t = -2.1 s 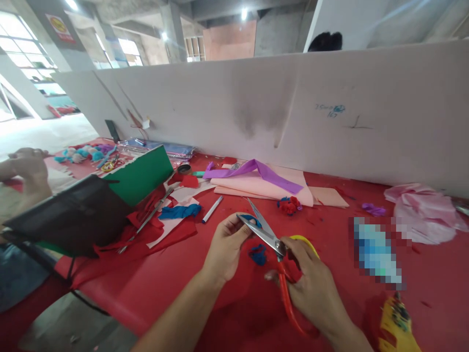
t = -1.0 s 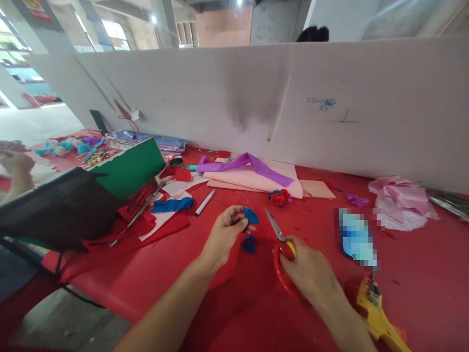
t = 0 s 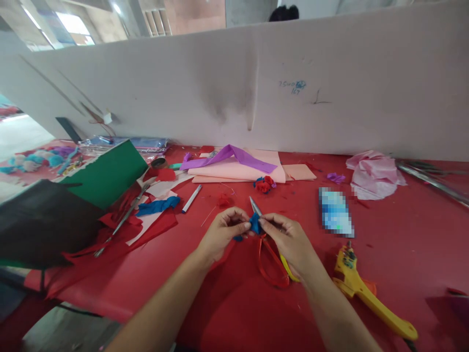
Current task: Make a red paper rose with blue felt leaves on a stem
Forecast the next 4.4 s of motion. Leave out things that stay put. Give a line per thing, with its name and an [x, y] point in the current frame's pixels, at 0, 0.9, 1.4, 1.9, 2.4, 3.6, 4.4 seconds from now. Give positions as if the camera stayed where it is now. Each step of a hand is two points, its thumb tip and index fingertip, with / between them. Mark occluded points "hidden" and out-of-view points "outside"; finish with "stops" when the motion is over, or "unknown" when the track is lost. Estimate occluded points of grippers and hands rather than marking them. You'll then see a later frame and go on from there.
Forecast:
scissors with red and yellow handles: [269, 246] [269, 246] [269, 246] [269, 246] [269, 246] [276, 219] [253, 228]
round blue felt piece: [255, 224] [256, 226] [251, 220] [255, 224] [249, 221] [223, 197] [221, 199]
left hand: [253, 225]/[248, 222] [257, 229]/[256, 227] [250, 223]/[250, 220] [251, 224]/[253, 220] [249, 222]/[248, 221] [226, 202]/[223, 202] [224, 204]/[224, 200]
right hand: [260, 220]/[253, 220] [262, 217]/[259, 219] [254, 226]/[253, 223] [260, 220]/[259, 217] [256, 228]/[258, 214] [272, 234]/[274, 207] [248, 242]/[253, 219]

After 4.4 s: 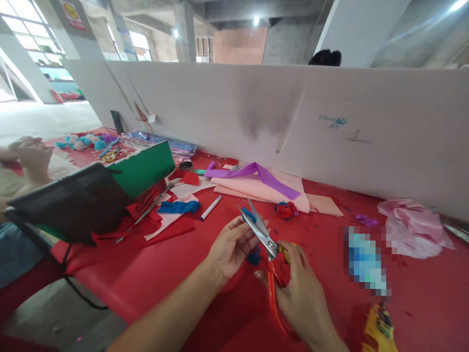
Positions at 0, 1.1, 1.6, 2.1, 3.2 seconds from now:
scissors with red and yellow handles: [275, 255] [292, 263] [301, 273] [298, 290] [298, 290]
round blue felt piece: [249, 217] [251, 219] [272, 251] [274, 253] [274, 248]
left hand: [253, 223]/[253, 219] [255, 223]/[250, 220] [273, 243]/[272, 249] [274, 247]/[278, 239] [272, 239]/[270, 226]
right hand: [268, 270]/[276, 246] [286, 271]/[292, 263] [301, 284]/[306, 276] [283, 255]/[278, 242] [283, 260]/[269, 254]

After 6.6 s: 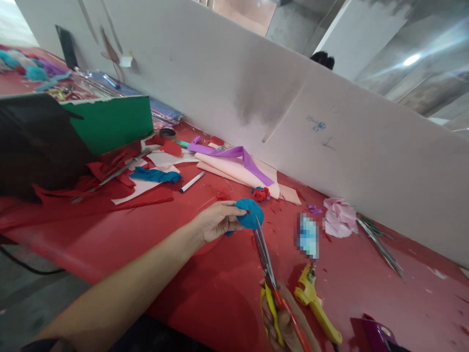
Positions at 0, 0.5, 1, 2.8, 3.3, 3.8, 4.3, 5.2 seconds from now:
scissors with red and yellow handles: [271, 283] [275, 286] [280, 289] hidden hidden [267, 299] [274, 306] [275, 303]
round blue felt piece: [249, 213] [249, 214] [248, 216] [253, 212] [260, 241] [262, 250] [263, 249] [273, 262]
left hand: [245, 213]/[246, 209] [245, 213]/[248, 210] [247, 214]/[245, 211] [245, 216]/[247, 214] [260, 243]/[254, 237] [264, 253]/[259, 249] [263, 247]/[251, 242] [278, 269]/[268, 270]

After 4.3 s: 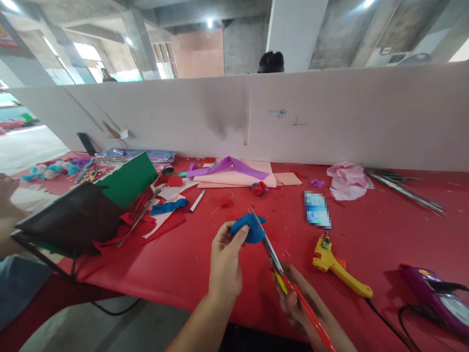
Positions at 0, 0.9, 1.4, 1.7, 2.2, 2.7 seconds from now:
scissors with red and yellow handles: [281, 274] [282, 271] [284, 272] [284, 273] [286, 279] [284, 254]
round blue felt piece: [249, 229] [260, 236] [259, 234] [254, 233] [245, 233] [245, 233]
left hand: [247, 227]/[240, 227] [263, 239]/[259, 243] [257, 235]/[252, 238] [250, 232]/[245, 234] [242, 232]/[239, 228] [245, 233]/[240, 231]

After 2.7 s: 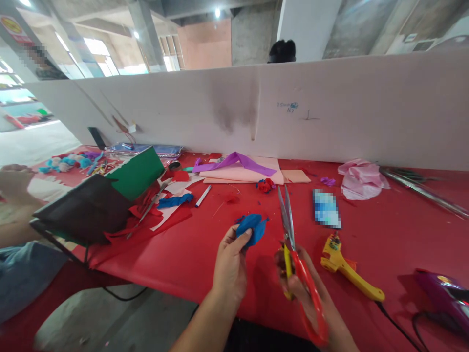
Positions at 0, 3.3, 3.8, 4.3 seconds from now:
scissors with red and yellow handles: [292, 252] hidden hidden [289, 286]
round blue felt piece: [251, 230] [249, 223] [251, 220] [254, 221]

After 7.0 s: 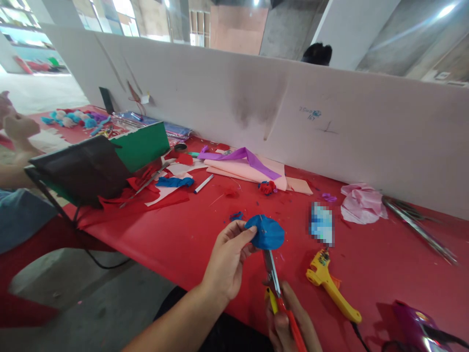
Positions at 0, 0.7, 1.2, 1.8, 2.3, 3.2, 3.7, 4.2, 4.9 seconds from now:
scissors with red and yellow handles: [276, 292] hidden hidden [295, 244] [279, 234] [272, 274] [280, 289] [283, 292] [287, 299]
round blue felt piece: [265, 233] [268, 232] [266, 232] [266, 271] [249, 259] [239, 222] [243, 225] [243, 227] [244, 230]
left hand: [256, 226]/[250, 231] [257, 226]/[249, 229] [256, 225]/[246, 229] [262, 255]/[255, 252] [248, 247]/[242, 244] [233, 215]/[225, 216] [238, 216]/[231, 216] [239, 217]/[233, 217] [241, 225]/[239, 215]

